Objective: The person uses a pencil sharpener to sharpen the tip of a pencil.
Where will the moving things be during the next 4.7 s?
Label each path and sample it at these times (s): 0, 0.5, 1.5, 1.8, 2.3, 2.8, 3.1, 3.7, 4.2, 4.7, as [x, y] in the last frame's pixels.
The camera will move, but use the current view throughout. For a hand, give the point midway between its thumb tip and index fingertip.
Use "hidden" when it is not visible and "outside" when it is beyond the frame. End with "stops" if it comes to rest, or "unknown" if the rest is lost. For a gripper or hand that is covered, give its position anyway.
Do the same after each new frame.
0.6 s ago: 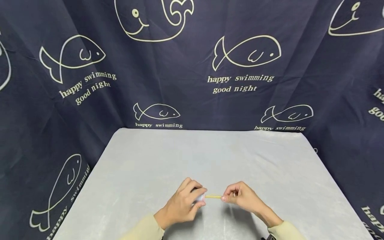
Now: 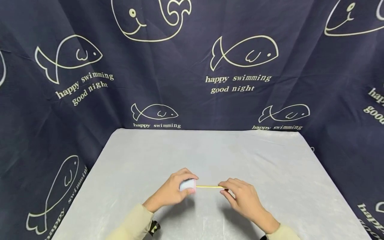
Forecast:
light blue and pink pencil sharpener: [188, 185] [189, 195] [186, 185] [186, 191] [191, 197] [188, 187] [187, 190] [193, 194] [189, 182] [186, 191]
yellow pencil: [213, 187] [214, 193] [211, 188] [212, 190] [215, 198] [213, 189] [213, 187] [216, 194] [213, 184] [211, 189]
left hand: [201, 187] [203, 188] [199, 185] [199, 183] [204, 196] [200, 187] [200, 182] [206, 193] [200, 182] [199, 183]
right hand: [222, 190] [225, 191] [222, 187] [222, 187] [220, 199] [220, 192] [224, 187] [222, 197] [220, 188] [220, 187]

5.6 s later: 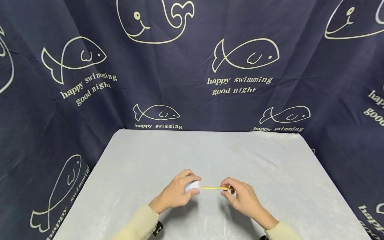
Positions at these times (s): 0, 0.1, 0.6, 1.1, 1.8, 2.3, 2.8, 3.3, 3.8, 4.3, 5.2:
light blue and pink pencil sharpener: [193, 187] [191, 183] [190, 190] [195, 197] [188, 192] [194, 198] [189, 183] [189, 190] [193, 199] [190, 188] [195, 198]
yellow pencil: [216, 188] [216, 186] [215, 189] [217, 194] [214, 189] [216, 197] [215, 186] [214, 194] [216, 198] [216, 186] [218, 197]
left hand: [205, 186] [204, 183] [203, 186] [207, 197] [201, 184] [206, 197] [202, 183] [203, 190] [205, 199] [202, 181] [207, 198]
right hand: [224, 191] [224, 188] [222, 190] [223, 197] [223, 189] [222, 200] [224, 187] [223, 196] [223, 202] [228, 185] [226, 201]

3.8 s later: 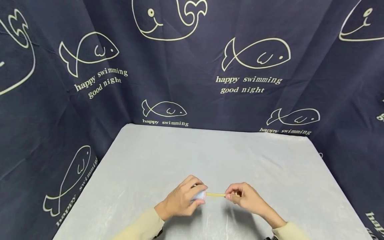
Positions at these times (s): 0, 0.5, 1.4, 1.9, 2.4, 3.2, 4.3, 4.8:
light blue and pink pencil sharpener: [199, 195] [196, 184] [201, 194] [196, 178] [195, 191] [200, 188] [199, 185] [202, 192]
yellow pencil: [221, 195] [222, 183] [223, 195] [221, 183] [222, 188] [223, 190] stops
left hand: [210, 195] [208, 177] [212, 194] [209, 180] [209, 185] [212, 187] [211, 186] [211, 192]
right hand: [228, 199] [234, 183] [231, 199] [231, 185] [232, 190] [230, 192] stops

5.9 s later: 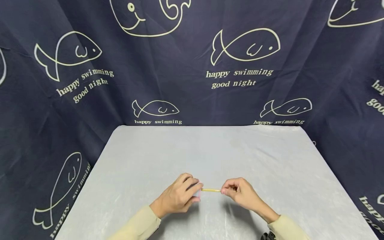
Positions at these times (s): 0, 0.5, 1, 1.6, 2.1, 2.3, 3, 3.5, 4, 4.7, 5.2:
light blue and pink pencil sharpener: [196, 193] [195, 189] [192, 183] [193, 193] [193, 185] [190, 177] [193, 183] [195, 192] [193, 182] [192, 189] [192, 183]
yellow pencil: [217, 191] [217, 186] [217, 182] [215, 192] [216, 185] [215, 179] [215, 185] [216, 193] [217, 181] [214, 190] [215, 186]
left hand: [206, 192] [206, 187] [204, 177] [205, 191] [204, 183] [202, 176] [205, 183] [206, 191] [204, 175] [204, 188] [205, 181]
right hand: [225, 194] [224, 189] [227, 182] [223, 196] [222, 190] [224, 180] [221, 188] [222, 197] [228, 181] [220, 194] [221, 190]

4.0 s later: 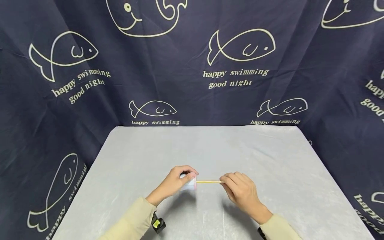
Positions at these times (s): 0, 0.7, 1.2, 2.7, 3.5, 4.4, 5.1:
yellow pencil: [214, 182] [210, 191] [212, 187] [214, 182] [211, 184] [211, 182] [215, 186]
left hand: [200, 175] [200, 189] [201, 182] [202, 177] [199, 179] [200, 178] [203, 182]
right hand: [224, 181] [216, 194] [217, 190] [223, 184] [219, 184] [220, 183] [223, 188]

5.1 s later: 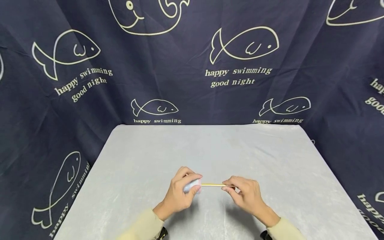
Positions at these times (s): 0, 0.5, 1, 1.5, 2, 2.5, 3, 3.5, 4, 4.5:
light blue and pink pencil sharpener: [193, 185] [195, 197] [188, 177] [189, 183] [193, 198] [193, 187] [189, 181] [191, 186] [194, 197] [190, 180]
yellow pencil: [217, 185] [219, 192] [214, 178] [214, 184] [216, 194] [216, 184] [215, 181] [215, 186] [217, 194] [215, 182]
left hand: [205, 181] [207, 197] [201, 177] [203, 183] [204, 199] [204, 186] [202, 178] [203, 186] [204, 199] [203, 179]
right hand: [225, 187] [227, 196] [227, 178] [223, 185] [224, 198] [226, 187] [226, 181] [223, 189] [224, 197] [227, 182]

